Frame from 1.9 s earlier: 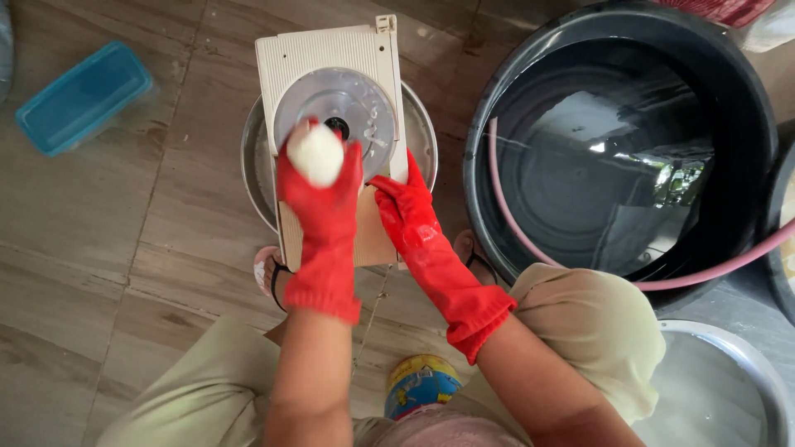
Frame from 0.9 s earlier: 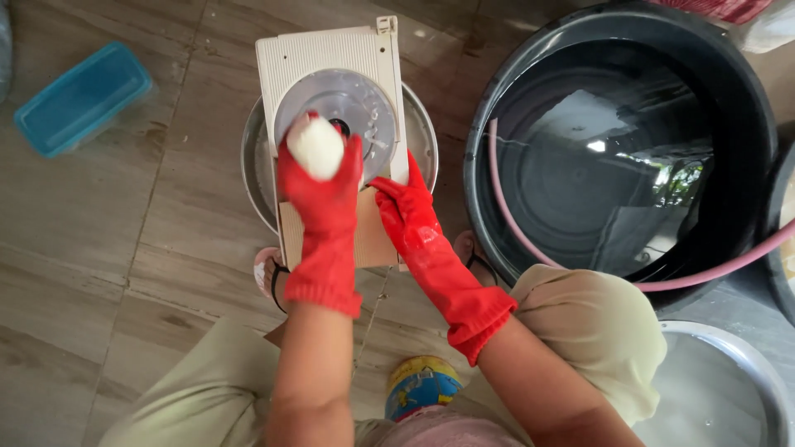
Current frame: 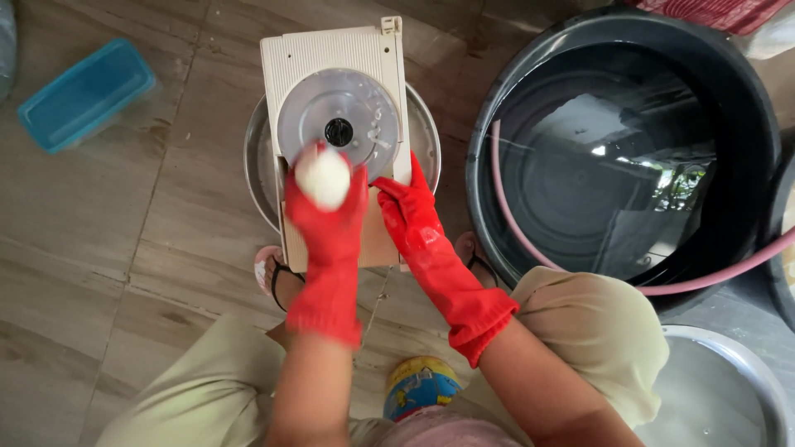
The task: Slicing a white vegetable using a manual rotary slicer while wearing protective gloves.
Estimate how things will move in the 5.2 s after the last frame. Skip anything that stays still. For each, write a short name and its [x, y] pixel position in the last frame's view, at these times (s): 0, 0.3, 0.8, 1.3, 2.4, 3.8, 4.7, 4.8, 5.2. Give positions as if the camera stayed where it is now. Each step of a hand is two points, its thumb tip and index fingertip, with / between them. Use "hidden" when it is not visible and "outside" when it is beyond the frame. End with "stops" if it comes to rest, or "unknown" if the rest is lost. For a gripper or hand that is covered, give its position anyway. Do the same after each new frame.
peeled white vegetable: [323, 178] [323, 169] [322, 178] [327, 186] [330, 198] [331, 204] [331, 173] [331, 205] [330, 183]
left hand: [358, 162]/[319, 147] [364, 159]/[318, 139] [360, 159]/[315, 145] [364, 172]/[324, 153] [367, 184]/[324, 165] [372, 191]/[330, 172] [369, 160]/[329, 143] [373, 191]/[334, 175] [370, 170]/[325, 155]
right hand: [377, 195]/[399, 162] [378, 185]/[405, 153] [381, 188]/[402, 157] [383, 188]/[400, 154] [381, 174]/[404, 153] [375, 187]/[399, 150] stops

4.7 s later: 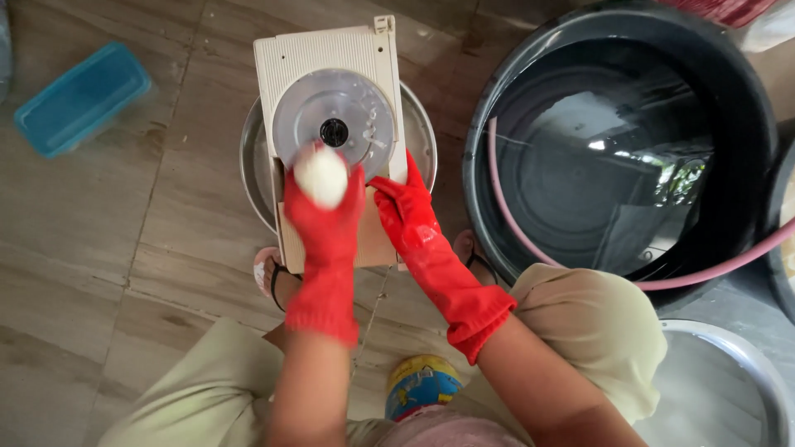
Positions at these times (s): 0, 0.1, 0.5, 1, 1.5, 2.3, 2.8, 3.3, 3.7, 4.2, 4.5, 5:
peeled white vegetable: [322, 176] [323, 208] [321, 186] [316, 135] [323, 188] [311, 213] [304, 197] [307, 199] [303, 152] [307, 157] [310, 210] [311, 204]
left hand: [360, 162]/[319, 147] [365, 193]/[324, 178] [361, 172]/[316, 158] [346, 124]/[267, 72] [354, 166]/[262, 141] [344, 195]/[270, 194] [343, 181]/[268, 177] [345, 182]/[272, 179] [336, 132]/[264, 130] [340, 135]/[268, 130] [348, 193]/[277, 189] [351, 191]/[282, 188]
right hand: [369, 194]/[392, 157] [368, 192]/[391, 155] [371, 190]/[397, 157] [375, 200]/[362, 181] [371, 191]/[368, 164] [382, 198]/[367, 181] [380, 199]/[362, 180] [374, 186]/[391, 141] [367, 191]/[371, 152] [371, 196]/[360, 177] [368, 190]/[391, 150] [372, 183]/[394, 146]

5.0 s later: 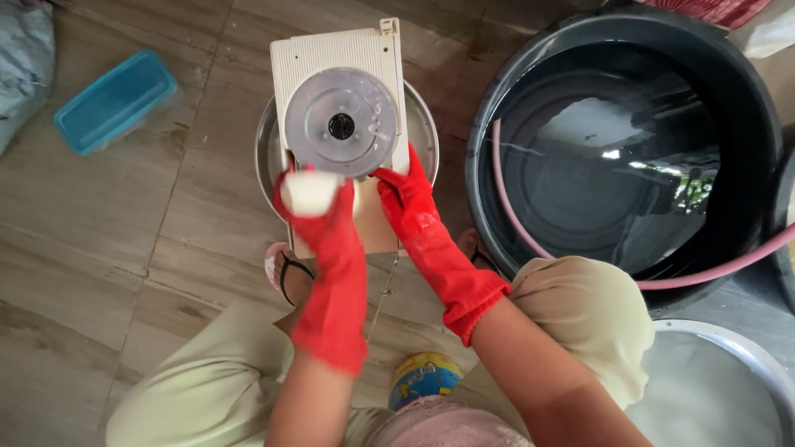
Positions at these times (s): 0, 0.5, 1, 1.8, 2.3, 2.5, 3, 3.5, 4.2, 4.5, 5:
peeled white vegetable: [316, 194] [297, 172] [328, 208] [337, 216] [346, 176] [344, 198] [342, 208] [346, 216] [338, 179] [341, 223] [340, 222]
left hand: [353, 183]/[289, 178] [308, 148]/[251, 137] [362, 219]/[297, 185] [368, 204]/[338, 197] [377, 164]/[348, 153] [374, 185]/[342, 175] [374, 196]/[342, 184] [376, 207]/[348, 193] [368, 169]/[336, 156] [373, 217]/[342, 202] [372, 213]/[340, 202]
right hand: [374, 178]/[395, 143] [379, 189]/[366, 170] [385, 185]/[370, 168] [387, 185]/[372, 168] [376, 179]/[375, 146] [379, 178]/[372, 156] [377, 176]/[385, 136] [376, 176]/[368, 157] [369, 188]/[386, 148] [375, 183]/[379, 153] [373, 181]/[377, 145]

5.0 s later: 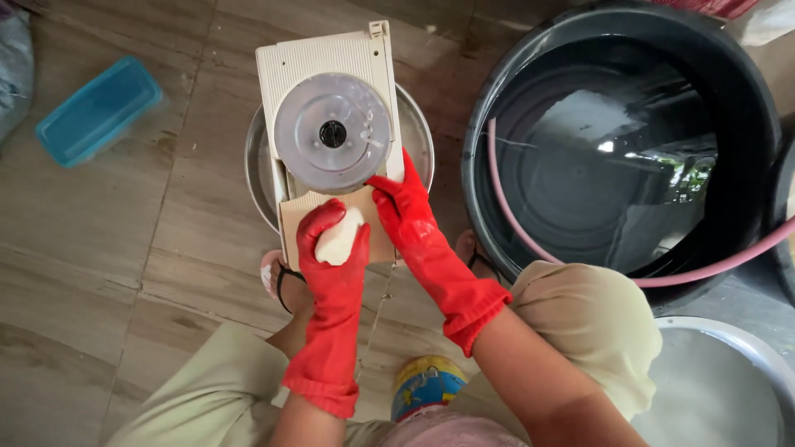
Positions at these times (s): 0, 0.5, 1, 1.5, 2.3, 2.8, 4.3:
peeled white vegetable: [338, 236] [339, 237] [338, 232] [339, 230] [329, 163] [335, 175] [329, 152]
left hand: [371, 225]/[337, 216] [373, 228]/[338, 217] [372, 222]/[337, 212] [373, 218]/[336, 209] [363, 148]/[320, 133] [369, 159]/[352, 161] [327, 119]/[343, 139]
right hand: [371, 190]/[375, 153] [373, 189]/[384, 147] [373, 190]/[367, 164] [371, 187]/[373, 158] [374, 191]/[365, 175] [376, 191]/[365, 172] [372, 186]/[367, 162]

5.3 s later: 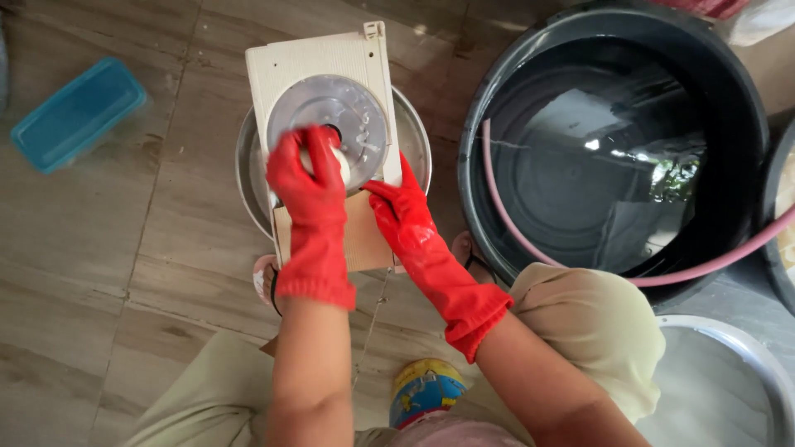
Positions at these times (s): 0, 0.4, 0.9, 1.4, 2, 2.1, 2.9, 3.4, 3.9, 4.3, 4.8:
peeled white vegetable: [325, 163] [323, 161] [322, 159] [333, 160] [328, 161] [336, 207] [332, 166] [334, 168] [326, 172] [334, 205] [331, 208]
left hand: [317, 130]/[329, 142] [315, 129]/[330, 143] [316, 125]/[325, 139] [322, 129]/[341, 144] [317, 130]/[335, 142] [326, 174]/[343, 191] [316, 133]/[338, 150] [320, 135]/[339, 152] [310, 139]/[323, 153] [320, 170]/[338, 186] [320, 174]/[334, 189]
right hand: [369, 194]/[368, 167] [367, 195]/[374, 162] [367, 198]/[363, 175] [369, 198]/[364, 175] [367, 197]/[362, 176] [367, 196]/[365, 172] [368, 198]/[362, 176] [376, 209]/[363, 189] [364, 202]/[391, 154] [374, 196]/[391, 154] [368, 194]/[387, 149]

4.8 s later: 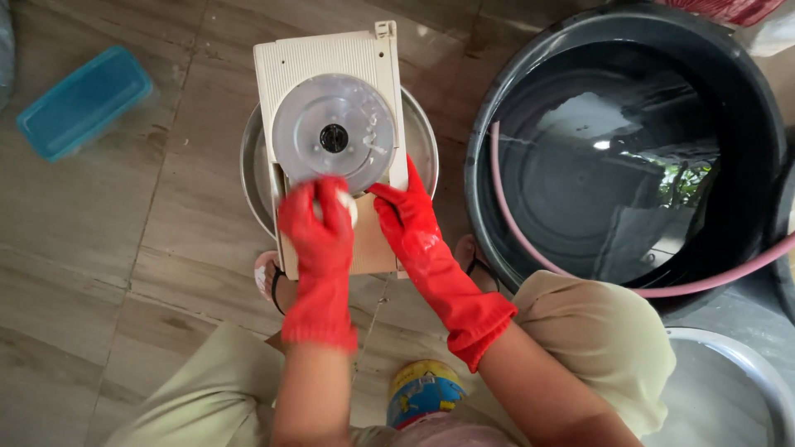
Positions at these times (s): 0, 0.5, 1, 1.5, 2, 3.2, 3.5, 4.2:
peeled white vegetable: [337, 209] [342, 213] [340, 219] [344, 219] [341, 218] [335, 159] [343, 224] [339, 157]
left hand: [327, 175]/[340, 190] [334, 181]/[347, 195] [335, 188]/[349, 202] [338, 188]/[353, 203] [335, 185]/[351, 200] [323, 125]/[335, 144] [336, 191]/[352, 209] [324, 121]/[341, 137]
right hand: [373, 195]/[393, 150] [374, 198]/[393, 152] [373, 195]/[379, 159] [382, 205]/[369, 184] [374, 193]/[375, 162] [369, 200]/[363, 179] [372, 194]/[369, 166] [371, 199]/[363, 176]

